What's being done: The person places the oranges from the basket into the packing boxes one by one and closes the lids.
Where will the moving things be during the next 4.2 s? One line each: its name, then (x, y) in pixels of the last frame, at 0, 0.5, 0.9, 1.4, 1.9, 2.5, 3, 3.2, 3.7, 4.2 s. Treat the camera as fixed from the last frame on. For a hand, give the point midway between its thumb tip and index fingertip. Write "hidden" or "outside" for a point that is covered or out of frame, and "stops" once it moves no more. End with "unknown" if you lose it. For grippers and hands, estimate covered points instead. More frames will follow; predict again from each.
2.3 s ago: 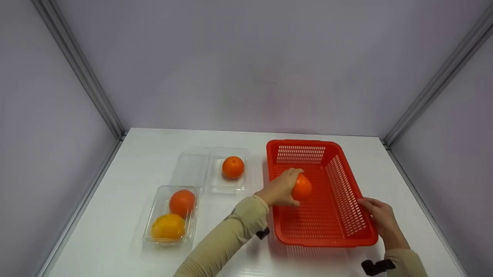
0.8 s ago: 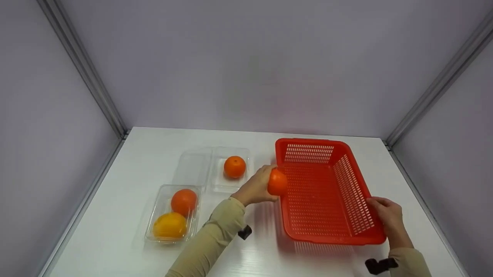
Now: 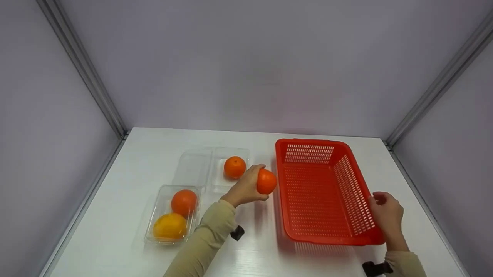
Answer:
orange: (265, 182) (261, 181) (258, 183) (252, 182) (243, 181) (237, 179) (232, 178) (230, 177) (227, 174) (226, 173)
left hand: (268, 180) (264, 179) (261, 180) (255, 180) (245, 179) (240, 177) (235, 176) (233, 174) (229, 171) (228, 170)
right hand: (371, 194) (361, 192) (347, 194) (330, 194) (317, 195) (310, 195) (302, 195) (301, 195) (296, 193) (289, 191)

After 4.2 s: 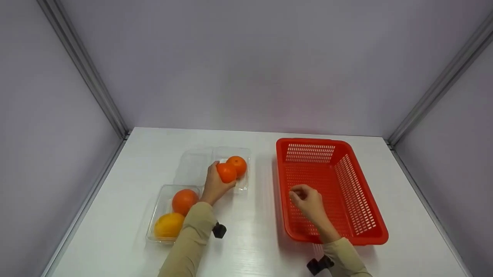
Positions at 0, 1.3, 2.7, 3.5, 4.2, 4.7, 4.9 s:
orange: (226, 173) (228, 175) (233, 174) (236, 174) stops
clear plastic clamshell box: (230, 170) (230, 170) (230, 170) (238, 169) (238, 168) (242, 167) (242, 166)
left hand: (229, 170) (230, 172) (235, 171) (238, 170) (229, 173) (225, 178) (224, 180)
right hand: (290, 191) (278, 191) (251, 187) (256, 183) stops

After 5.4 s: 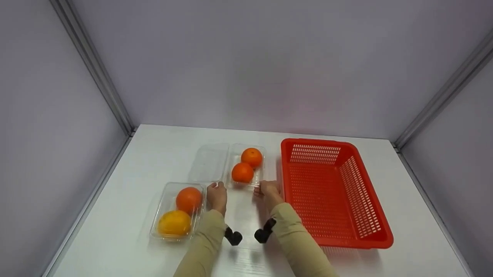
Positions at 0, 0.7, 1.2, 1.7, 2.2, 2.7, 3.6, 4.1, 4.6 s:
clear plastic clamshell box: (246, 166) (246, 166) (245, 166) (245, 167) (245, 166) (244, 169) (242, 170) (241, 172) (240, 174)
right hand: (258, 182) (258, 184) (258, 184) (259, 185) (259, 184) (260, 186) (259, 188) (258, 191) (258, 196)

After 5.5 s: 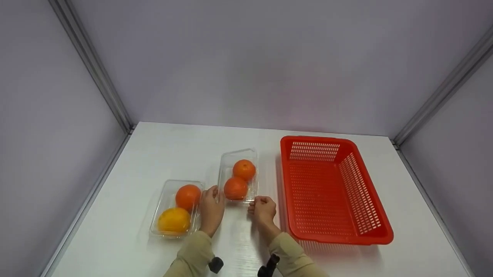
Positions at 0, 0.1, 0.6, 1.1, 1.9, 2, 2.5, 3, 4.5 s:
clear plastic clamshell box: (238, 177) (238, 178) (238, 181) (238, 183) (238, 188) (238, 187) (237, 189) (237, 191) (235, 197)
left hand: (222, 188) (222, 188) (223, 189) (224, 191) (224, 195) (224, 196) (224, 198) (223, 198) (225, 194)
right hand: (256, 197) (256, 198) (255, 200) (256, 202) (254, 209) (254, 209) (254, 210) (253, 211) (254, 192)

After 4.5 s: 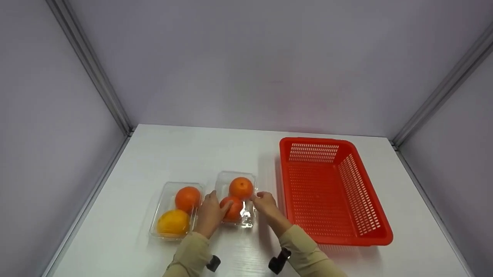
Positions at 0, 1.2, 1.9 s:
right hand: (254, 194) (256, 176) (258, 184)

